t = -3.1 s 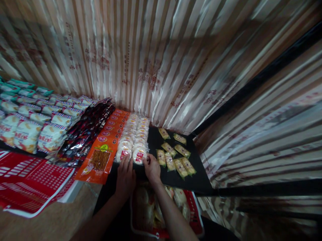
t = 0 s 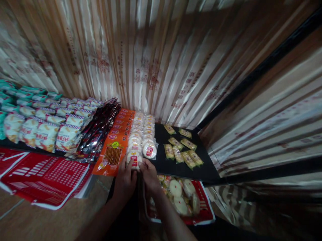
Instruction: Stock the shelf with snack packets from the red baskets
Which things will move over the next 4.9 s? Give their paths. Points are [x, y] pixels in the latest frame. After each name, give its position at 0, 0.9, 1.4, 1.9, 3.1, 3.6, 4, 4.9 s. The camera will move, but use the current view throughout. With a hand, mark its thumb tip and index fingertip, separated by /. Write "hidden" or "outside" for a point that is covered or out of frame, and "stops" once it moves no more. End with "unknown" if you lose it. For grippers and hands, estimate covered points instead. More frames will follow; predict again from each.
round white rice cracker packet: [134, 159] [136, 152] [137, 149] [137, 149] [136, 145] [135, 148] stops
left hand: [134, 170]/[134, 159] [136, 159]/[135, 151] [135, 155]/[136, 147] [136, 152]/[136, 145] [136, 153]/[137, 145] [152, 193]/[158, 187] [153, 203]/[157, 196] [169, 216]/[172, 208]
right hand: [139, 162]/[137, 160] [149, 152]/[152, 143] [148, 150]/[151, 141] [148, 150]/[152, 142] [149, 146]/[152, 138] [166, 185]/[162, 179] [166, 205]/[161, 193] [182, 196]/[175, 186]

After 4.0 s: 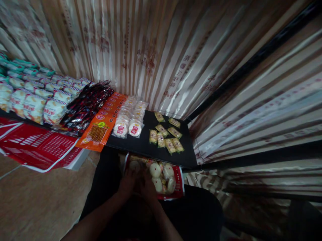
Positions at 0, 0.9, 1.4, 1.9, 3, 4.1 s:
round white rice cracker packet: hidden [143, 172] [141, 183] [135, 166] [135, 132] [135, 131]
left hand: [131, 178]/[136, 173] [138, 185]/[141, 179] [138, 184]/[139, 177] [127, 170]/[129, 163] [130, 146]/[136, 133] [133, 144]/[137, 134]
right hand: [142, 180]/[141, 171] [153, 171]/[151, 165] [145, 175]/[143, 168] [139, 167]/[140, 164] [139, 134]/[141, 134] [139, 134]/[142, 131]

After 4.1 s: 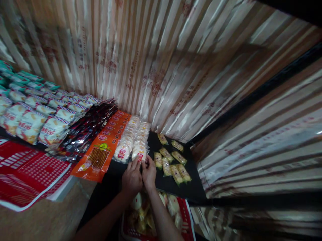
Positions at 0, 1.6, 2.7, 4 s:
round white rice cracker packet: hidden [155, 206] [132, 193] [139, 159]
left hand: [138, 172]/[142, 160] [151, 209]/[152, 199] [134, 208]/[131, 199] [135, 178]/[139, 167]

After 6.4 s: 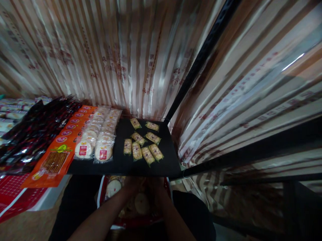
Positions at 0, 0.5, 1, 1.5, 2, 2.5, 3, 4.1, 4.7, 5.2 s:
round white rice cracker packet: hidden hidden hidden [111, 219] [101, 205] [106, 206] [86, 195] [81, 153] stops
round white rice cracker packet: hidden hidden hidden hidden hidden hidden hidden hidden [134, 199] [147, 194]

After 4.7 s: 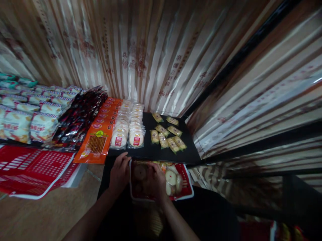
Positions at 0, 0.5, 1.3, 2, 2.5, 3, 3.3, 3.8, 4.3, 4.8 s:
round white rice cracker packet: [171, 177] [172, 178] [170, 180] [142, 170] [138, 147] [137, 143] stops
round white rice cracker packet: hidden hidden hidden hidden hidden hidden hidden [169, 176] [166, 185] [148, 176]
right hand: [151, 167]/[147, 164] [178, 181]/[179, 175] [174, 182]/[172, 175] [147, 174]/[144, 168] [142, 149]/[142, 147] [143, 147]/[145, 145] [167, 170]/[166, 168] [177, 178]/[177, 175] [171, 175]/[168, 175] [155, 176]/[153, 175]

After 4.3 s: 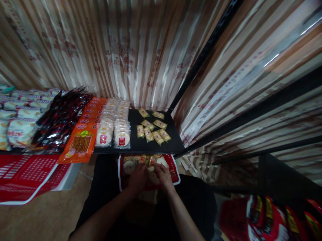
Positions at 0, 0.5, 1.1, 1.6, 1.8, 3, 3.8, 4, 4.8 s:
round white rice cracker packet: [152, 175] [133, 168] [110, 154] [103, 143] stops
round white rice cracker packet: hidden hidden [149, 176] [149, 176] [149, 176] [153, 177] [151, 174] [148, 171] [132, 166]
left hand: [146, 170]/[149, 168] [127, 161]/[130, 160] [104, 152]/[101, 140] [101, 143]/[96, 132] [101, 143]/[98, 131] [134, 186]/[142, 179] [143, 180]/[148, 173] [142, 169]/[145, 170] [129, 172]/[129, 170]
right hand: [156, 165]/[154, 166] [138, 167]/[138, 167] [114, 157]/[115, 158] [107, 145]/[108, 148] [109, 147]/[110, 144] [156, 174]/[157, 171] [151, 169]/[152, 170] [151, 161]/[153, 168] unknown

